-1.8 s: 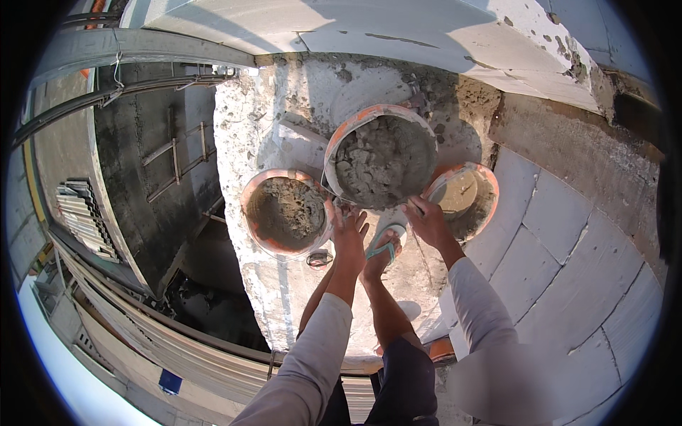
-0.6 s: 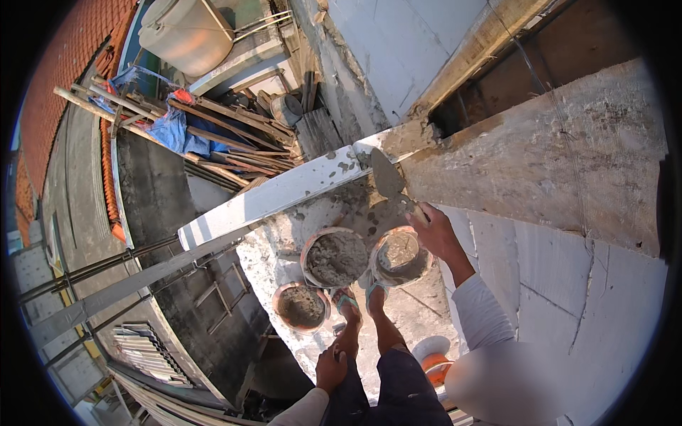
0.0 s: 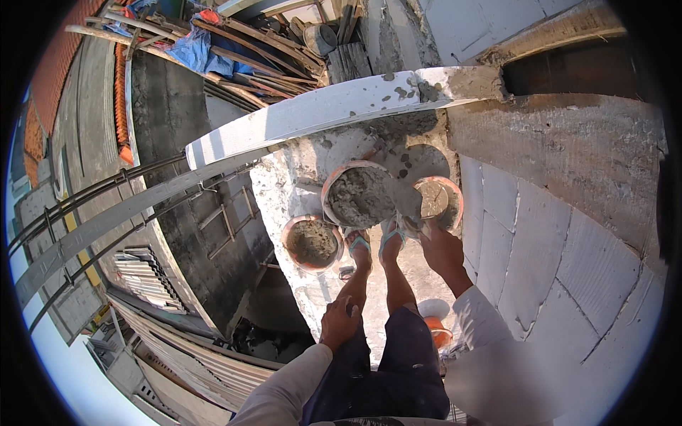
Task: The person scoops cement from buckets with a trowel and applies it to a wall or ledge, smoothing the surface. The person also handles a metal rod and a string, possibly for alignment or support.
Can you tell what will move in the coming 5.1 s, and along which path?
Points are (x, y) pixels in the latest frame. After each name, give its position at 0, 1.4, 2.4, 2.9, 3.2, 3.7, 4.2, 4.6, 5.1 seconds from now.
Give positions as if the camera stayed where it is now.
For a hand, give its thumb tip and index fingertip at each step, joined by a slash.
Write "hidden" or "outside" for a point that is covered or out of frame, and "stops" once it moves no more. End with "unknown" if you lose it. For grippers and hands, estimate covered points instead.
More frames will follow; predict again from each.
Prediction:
wooden-handled cement trowel: (411, 211) (510, 130) (396, 205) (368, 212) (384, 207) (470, 136) (490, 121) (396, 199) (368, 207)
right hand: (423, 233)/(430, 220) (521, 141)/(505, 146) (402, 226)/(409, 215) (374, 231)/(383, 223) (395, 235)/(397, 227) (482, 159)/(472, 157) (496, 142)/(480, 142) (408, 214)/(408, 203) (375, 223)/(381, 210)

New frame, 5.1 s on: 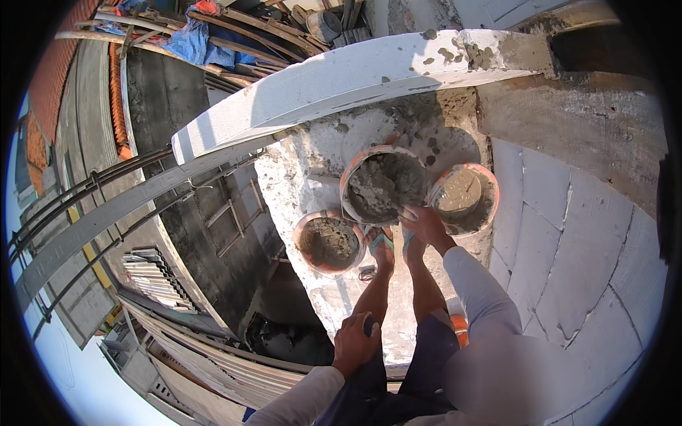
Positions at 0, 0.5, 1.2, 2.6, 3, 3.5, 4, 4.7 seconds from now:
wooden-handled cement trowel: (392, 202) (459, 161) (553, 92) (451, 178) (543, 117) (558, 83) (443, 207) (380, 207)
left hand: (377, 327)/(368, 315) (374, 306)/(363, 294) (383, 300)/(369, 285) (381, 306)/(368, 292) (385, 302)/(369, 289) (388, 301)/(373, 288) (388, 312)/(375, 300) (379, 327)/(371, 316)
right hand: (401, 221)/(406, 205) (474, 214)/(465, 213) (558, 120)/(546, 130) (456, 232)/(457, 217) (554, 154)/(538, 156) (565, 108)/(551, 114) (456, 235)/(463, 220) (379, 224)/(386, 216)

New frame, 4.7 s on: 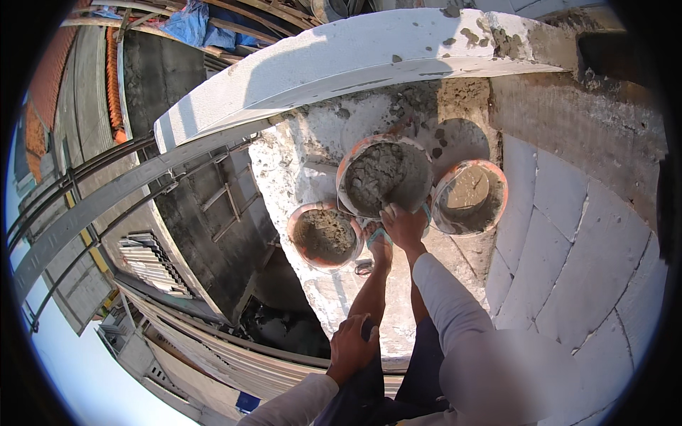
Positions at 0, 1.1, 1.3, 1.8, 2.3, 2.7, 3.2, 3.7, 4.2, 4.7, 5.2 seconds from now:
wooden-handled cement trowel: (384, 198) (581, 109) (580, 119) (489, 196) (392, 178) (387, 196) (487, 164) (577, 89) (457, 215) (392, 198) (392, 198)
thin metal rod: (474, 261) (474, 261) (474, 261) (474, 261) (474, 261) (474, 261) (474, 261) (474, 261) (474, 261) (474, 261) (472, 281)
left hand: (376, 328)/(367, 315) (379, 304)/(365, 287) (381, 303)/(366, 286) (384, 303)/(369, 286) (381, 330)/(371, 317) (375, 329)/(366, 314) (379, 309)/(366, 289) (384, 302)/(368, 284) (384, 308)/(370, 291) (379, 328)/(369, 316) (364, 318)/(359, 300)
right hand: (382, 217)/(390, 208) (592, 157)/(575, 161) (587, 162)/(569, 169) (493, 238)/(495, 222) (400, 200)/(401, 189) (401, 221)/(405, 203) (505, 210)/(486, 206) (593, 125)/(565, 114) (456, 251)/(454, 246) (436, 248)/(433, 246) (462, 253)/(457, 251)

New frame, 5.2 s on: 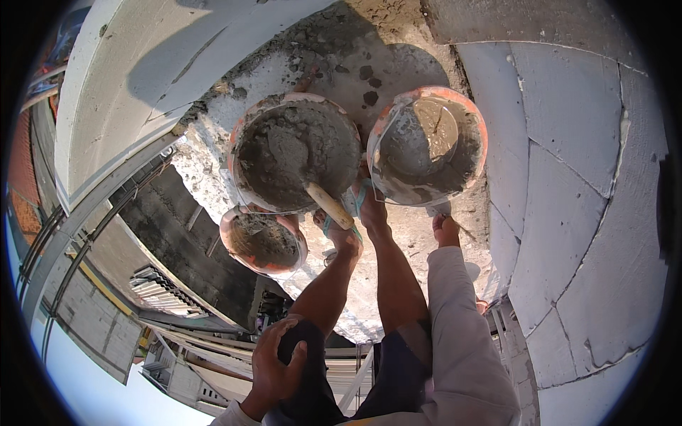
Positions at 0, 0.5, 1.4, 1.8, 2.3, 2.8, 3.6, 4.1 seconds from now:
thin metal rod: (454, 252) (457, 278) hidden hidden hidden hidden hidden hidden
right hand: (448, 214)/(441, 212) (467, 281)/(463, 278) unknown

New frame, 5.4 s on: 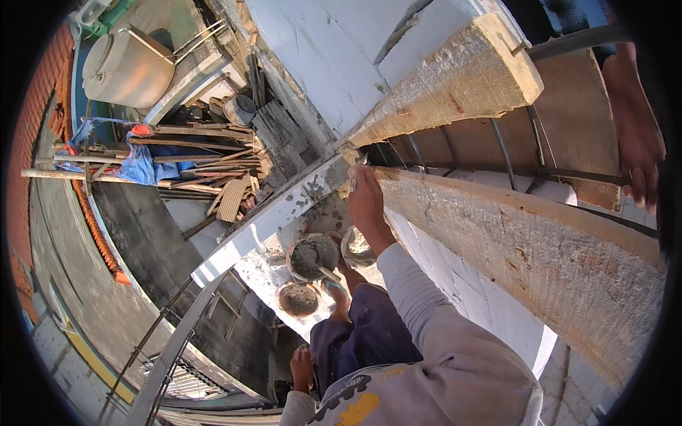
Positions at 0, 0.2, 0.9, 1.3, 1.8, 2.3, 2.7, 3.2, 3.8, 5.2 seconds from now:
thin metal rod: (363, 161) (374, 165) (371, 165) (374, 164) (383, 166) (377, 161) (361, 165) (364, 163) (359, 159) (351, 258)
left hand: (305, 348)/(307, 344) (306, 351)/(308, 347) (305, 350)/(309, 347) (310, 348)/(311, 343) (316, 348)/(317, 344) (319, 349)/(320, 345) (313, 350)/(315, 347) (313, 355)/(316, 351) (316, 351)/(317, 348) (337, 340)/(330, 334)
right hand: (356, 189)/(354, 170) (355, 197)/(352, 179) (373, 187)/(371, 180) (376, 185)/(379, 177) (384, 179)/(386, 173) (373, 170)/(375, 165) (352, 192)/(349, 178) (349, 189)/(344, 173) (345, 184)/(338, 168) (347, 262)/(349, 259)

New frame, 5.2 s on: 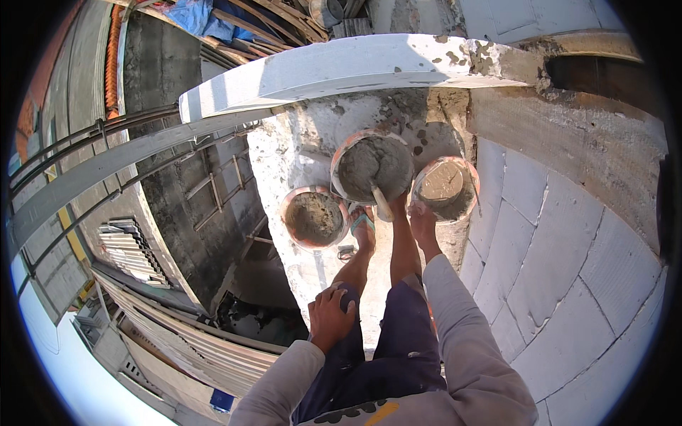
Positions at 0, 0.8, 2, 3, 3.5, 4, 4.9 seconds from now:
wooden-handled cement trowel: (372, 183) (375, 187) (541, 115) (581, 104) (563, 93) (420, 164) (396, 188)
thin metal rod: (417, 199) (444, 126) hidden hidden hidden hidden hidden
left hand: (353, 305)/(344, 291) (357, 309)/(350, 297) (361, 281)/(350, 268) (366, 276)/(354, 263) (368, 276)/(355, 264) (368, 289)/(359, 276) (360, 291)/(350, 277)
right hand: (414, 201)/(414, 199) (385, 205)/(393, 192) (532, 151)/(519, 157) (562, 153)/(548, 149) (549, 132)/(536, 136) (426, 190)/(426, 173) (401, 225)/(405, 210)

